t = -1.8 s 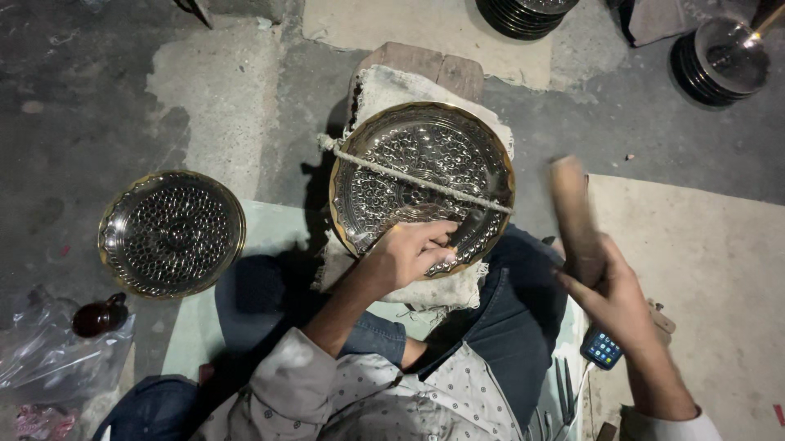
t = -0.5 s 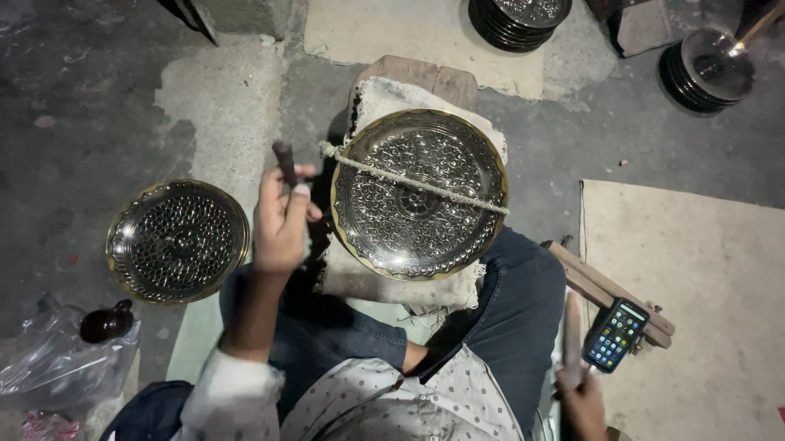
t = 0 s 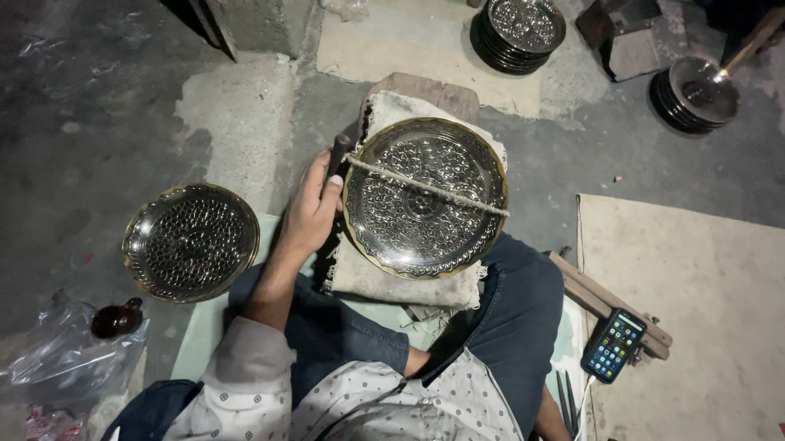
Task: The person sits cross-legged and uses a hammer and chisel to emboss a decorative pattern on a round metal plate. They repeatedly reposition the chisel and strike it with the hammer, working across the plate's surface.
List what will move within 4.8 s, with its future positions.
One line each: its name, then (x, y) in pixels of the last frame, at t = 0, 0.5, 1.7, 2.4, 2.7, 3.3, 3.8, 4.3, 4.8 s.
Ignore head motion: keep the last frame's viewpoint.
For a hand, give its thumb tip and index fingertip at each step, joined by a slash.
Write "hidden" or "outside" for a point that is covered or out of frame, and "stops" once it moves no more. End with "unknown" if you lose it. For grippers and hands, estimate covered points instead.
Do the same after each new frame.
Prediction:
dark metal chisel: (336, 159) (341, 156) (345, 213) (397, 161) (439, 157) (469, 178) (470, 184) (468, 182) (462, 178)
wooden mallet stick: hidden hidden hidden hidden hidden (578, 252) (567, 187) (566, 178) (533, 190)
gray rope cord: (427, 187) (427, 187) (421, 241) stops
left hand: (338, 178)/(338, 151) (339, 176)/(337, 153) (336, 227)/(339, 204) (407, 194)/(402, 161) (447, 186)/(441, 163) (457, 201)/(471, 165) (456, 207)/(469, 176) (455, 204)/(464, 176) (454, 202)/(460, 179)
right hand: (505, 377)/(518, 352) (504, 381)/(517, 350) (489, 249)/(503, 226) (511, 371)/(519, 361) (519, 377)/(533, 367) (567, 301)/(597, 261) (556, 251)/(578, 193) (563, 251)/(579, 192) (563, 245)/(581, 183)

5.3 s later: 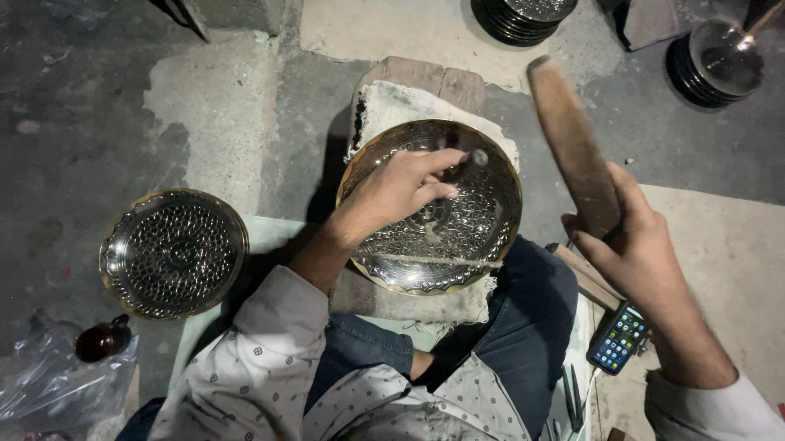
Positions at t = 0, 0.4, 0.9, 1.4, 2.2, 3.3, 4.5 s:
dark metal chisel: (465, 168) (462, 168) (455, 166) (451, 166) (448, 166) (449, 165) (427, 163)
wooden mallet stick: (577, 153) (568, 155) (548, 155) (531, 167) (545, 149) (544, 132) (526, 163)
left hand: (454, 193)/(460, 165) (454, 191)/(459, 166) (452, 191)/(457, 162) (454, 190)/(457, 162) (449, 192)/(448, 163) (447, 188)/(430, 176) (434, 181)/(429, 152)
right hand: (575, 236)/(590, 166) (565, 224)/(583, 159) (575, 222)/(582, 163) (577, 224)/(590, 157) (574, 208)/(576, 151) (570, 204)/(571, 142) (587, 203)/(578, 147)

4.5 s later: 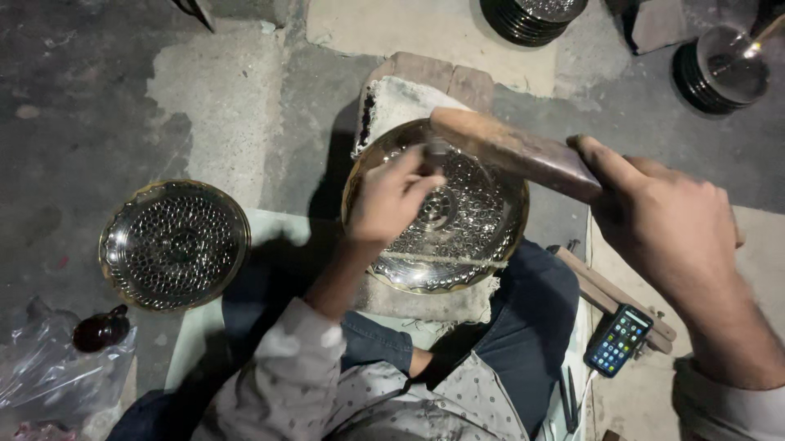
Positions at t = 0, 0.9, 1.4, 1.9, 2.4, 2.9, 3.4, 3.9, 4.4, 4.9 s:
dark metal chisel: (433, 158) (420, 109) (483, 174) (483, 170) (475, 167) (468, 169) (467, 167) stops
wooden mallet stick: (534, 160) (530, 212) (570, 230) (575, 180) (567, 167) (542, 172) (543, 163) (562, 143) (598, 118) (586, 116)
left hand: (440, 177)/(435, 147) (418, 132)/(421, 95) (468, 197)/(486, 159) (468, 194)/(480, 165) (466, 188)/(476, 160) (464, 191)/(470, 157) (463, 188)/(465, 161) (463, 188)/(465, 159) (461, 187)/(463, 152) (459, 186)/(459, 152)
right hand: (595, 204)/(588, 146) (498, 262)/(530, 230) (539, 283)/(571, 245) (573, 241)/(593, 190) (577, 226)/(602, 170) (583, 225)/(599, 172) (583, 214)/(598, 160) (575, 205)/(598, 150) (576, 204)/(605, 146) (582, 208)/(602, 141)

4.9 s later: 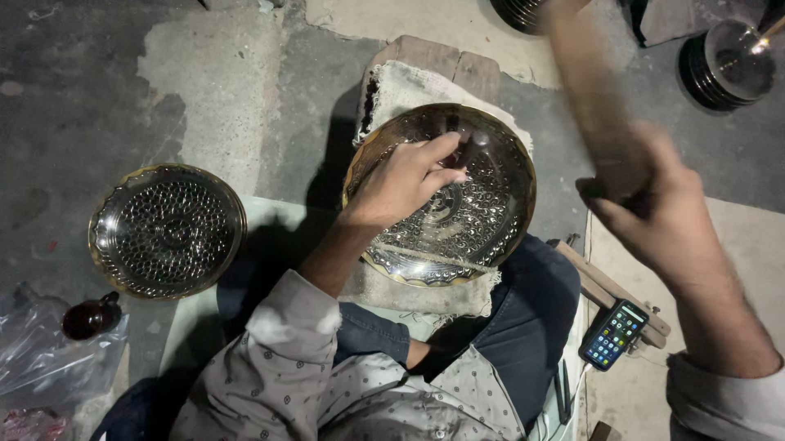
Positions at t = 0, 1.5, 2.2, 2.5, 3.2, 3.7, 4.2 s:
dark metal chisel: (469, 152) (459, 151) (458, 147) (458, 148) (455, 148) (430, 151) (293, 203)
wooden mallet stick: (597, 104) (555, 123) (579, 104) (602, 87) (562, 109) (555, 152) (491, 364)
left hand: (463, 176)/(463, 141) (459, 177)/(451, 153) (457, 174)/(449, 150) (456, 175)/(451, 141) (457, 172)/(450, 144) (444, 168)/(434, 143) (315, 208)/(313, 199)
right hand: (588, 200)/(612, 131) (576, 179)/(596, 119) (594, 186)/(615, 116) (580, 184)/(603, 116) (601, 173)/(626, 108) (623, 200)/(631, 153) (522, 391)/(519, 356)

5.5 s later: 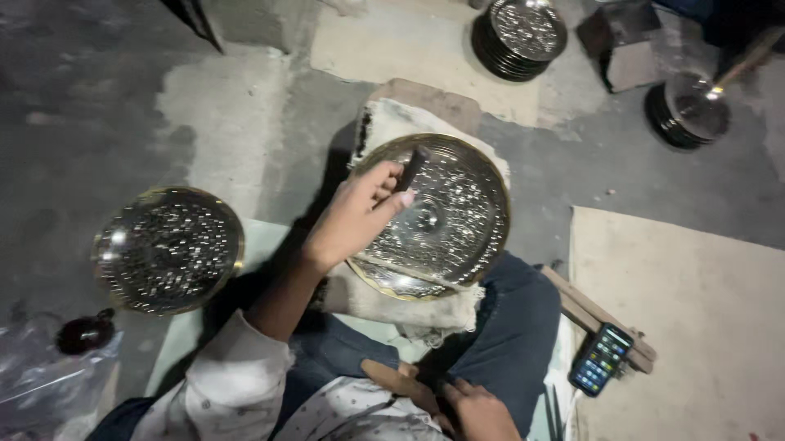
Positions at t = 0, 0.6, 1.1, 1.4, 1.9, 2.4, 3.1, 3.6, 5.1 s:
dark metal chisel: (411, 170) (460, 181) (454, 173) (457, 174) (467, 187) (465, 184) (458, 184) (456, 182) (447, 180)
wooden mallet stick: (405, 386) (422, 389) (410, 375) (410, 366) (620, 335) (576, 175) (532, 186) (564, 161) (536, 153)
left hand: (411, 200)/(410, 176) (453, 205)/(462, 172) (452, 203)/(455, 161) (457, 204)/(460, 167) (457, 211)/(471, 171) (454, 210)/(462, 180) (452, 208)/(456, 178) (450, 206)/(455, 175) (448, 205)/(437, 182)
right hand: (444, 422)/(446, 385) (454, 431)/(466, 397) (430, 385)/(427, 348) (427, 393)/(432, 362) (582, 393)/(593, 372) (563, 238)/(590, 185) (562, 237)/(584, 176) (570, 226)/(578, 175) (569, 213)/(569, 162)

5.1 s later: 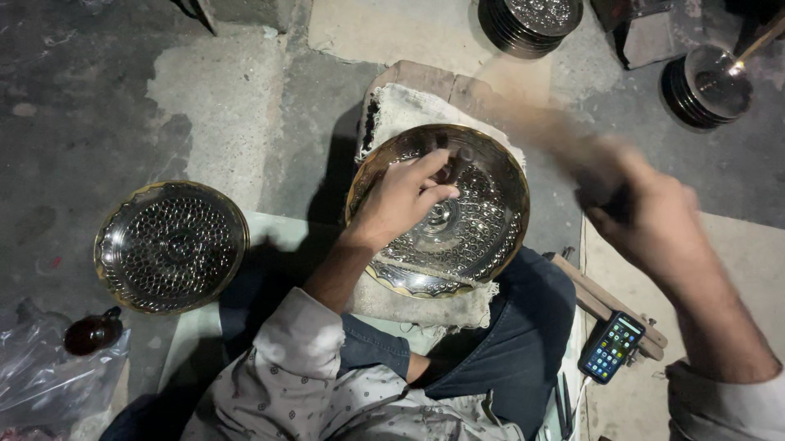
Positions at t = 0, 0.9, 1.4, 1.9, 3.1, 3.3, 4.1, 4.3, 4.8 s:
dark metal chisel: (456, 165) (448, 167) (450, 166) (447, 166) (443, 167) (394, 168) (440, 124) (466, 149) (484, 178)
wooden mallet stick: (552, 136) (534, 162) (544, 142) (572, 119) (569, 117) (547, 156) (533, 258) (572, 271) (604, 205)
left hand: (458, 192)/(445, 168) (457, 191)/(447, 166) (454, 190)/(445, 167) (451, 188)/(443, 161) (449, 188)/(439, 167) (413, 185)/(400, 160) (435, 153)/(436, 124) (466, 186)/(468, 149) (467, 203)/(482, 165)
right hand: (585, 200)/(588, 146) (583, 191)/(595, 132) (580, 191)/(598, 133) (578, 187)/(594, 124) (585, 177)/(582, 131) (597, 203)/(602, 148) (494, 299)/(522, 265) (519, 320)/(548, 289) (554, 262)/(585, 229)

